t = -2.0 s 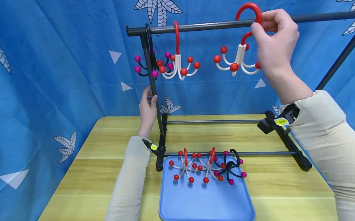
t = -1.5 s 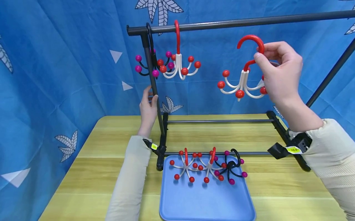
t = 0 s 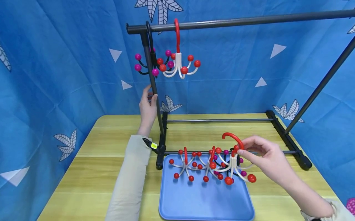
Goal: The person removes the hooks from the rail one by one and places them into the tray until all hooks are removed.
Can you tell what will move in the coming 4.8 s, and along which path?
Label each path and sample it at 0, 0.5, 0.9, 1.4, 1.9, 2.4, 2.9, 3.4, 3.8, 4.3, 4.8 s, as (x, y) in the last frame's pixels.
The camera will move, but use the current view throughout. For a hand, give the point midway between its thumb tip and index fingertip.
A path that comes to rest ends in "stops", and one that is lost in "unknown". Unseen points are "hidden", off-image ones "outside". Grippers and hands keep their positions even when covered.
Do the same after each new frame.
red and white multi-arm hook: (234, 161) (231, 180) (236, 183) (232, 184) (229, 183) stops
right hand: (239, 148) (236, 167) (239, 174) (236, 179) (237, 185) (239, 174) (230, 136) (216, 109) (206, 77) (189, 48) (178, 43)

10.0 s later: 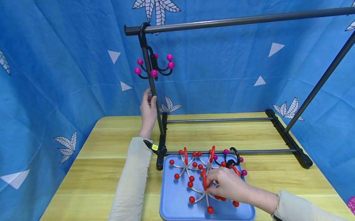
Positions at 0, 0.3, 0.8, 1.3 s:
right hand: (206, 190) (208, 190) (211, 167) unknown

